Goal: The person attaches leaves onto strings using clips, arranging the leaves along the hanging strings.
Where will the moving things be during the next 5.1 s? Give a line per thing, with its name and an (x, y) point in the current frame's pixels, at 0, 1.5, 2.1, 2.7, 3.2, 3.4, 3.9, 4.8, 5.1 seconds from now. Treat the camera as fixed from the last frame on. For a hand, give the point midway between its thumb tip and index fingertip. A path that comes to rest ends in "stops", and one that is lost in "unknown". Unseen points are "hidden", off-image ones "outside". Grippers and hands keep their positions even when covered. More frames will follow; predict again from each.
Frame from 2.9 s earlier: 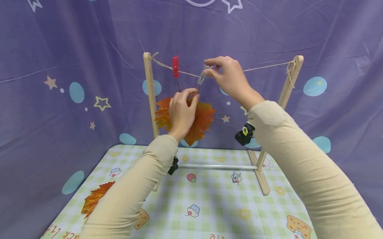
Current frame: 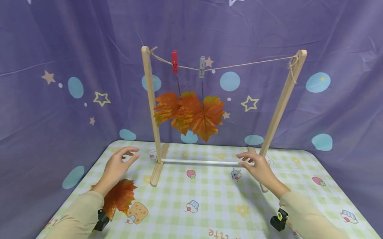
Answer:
left hand: (135, 152) (120, 173) (119, 175) (120, 176) (120, 177) (120, 176) (122, 175) (128, 169) (135, 165)
right hand: (234, 160) (232, 170) (231, 171) (231, 174) stops

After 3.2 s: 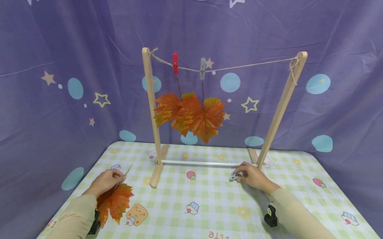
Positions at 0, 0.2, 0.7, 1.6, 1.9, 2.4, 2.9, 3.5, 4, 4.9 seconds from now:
orange maple leaf: (113, 202) (113, 202) (113, 202) (116, 201) (123, 197) (142, 191) (160, 183) (184, 175) (200, 173) (216, 170)
left hand: (120, 178) (120, 177) (121, 176) (128, 170) (135, 166) (151, 160) (166, 157) (187, 151) (203, 148) (217, 145)

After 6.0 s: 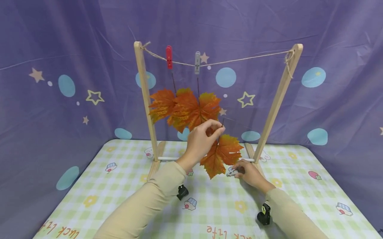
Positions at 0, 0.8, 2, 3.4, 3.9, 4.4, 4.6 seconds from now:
orange maple leaf: (220, 153) (225, 141) (224, 129) (231, 117) stops
white clothespin: (233, 173) (233, 173) (245, 166) (260, 126) (256, 114) (257, 100) (256, 96)
left hand: (219, 129) (226, 116) (224, 104) (229, 88) stops
right hand: (229, 173) (230, 172) (240, 165) (260, 125) (257, 114) (256, 99) (255, 93)

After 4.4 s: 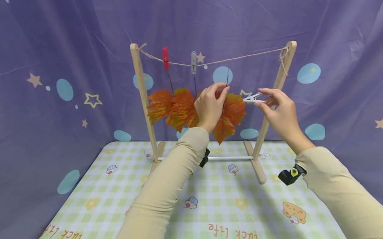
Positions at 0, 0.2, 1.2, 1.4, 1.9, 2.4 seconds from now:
white clothespin: (253, 98) (252, 94) (243, 73) (243, 69) (244, 57) (240, 53)
right hand: (252, 97) (251, 91) (242, 70) (243, 66) (245, 53) (239, 48)

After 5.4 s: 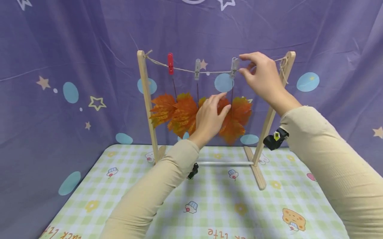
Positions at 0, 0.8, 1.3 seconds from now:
left hand: (225, 99) (221, 138) (204, 155)
right hand: (236, 63) (243, 116) (240, 143)

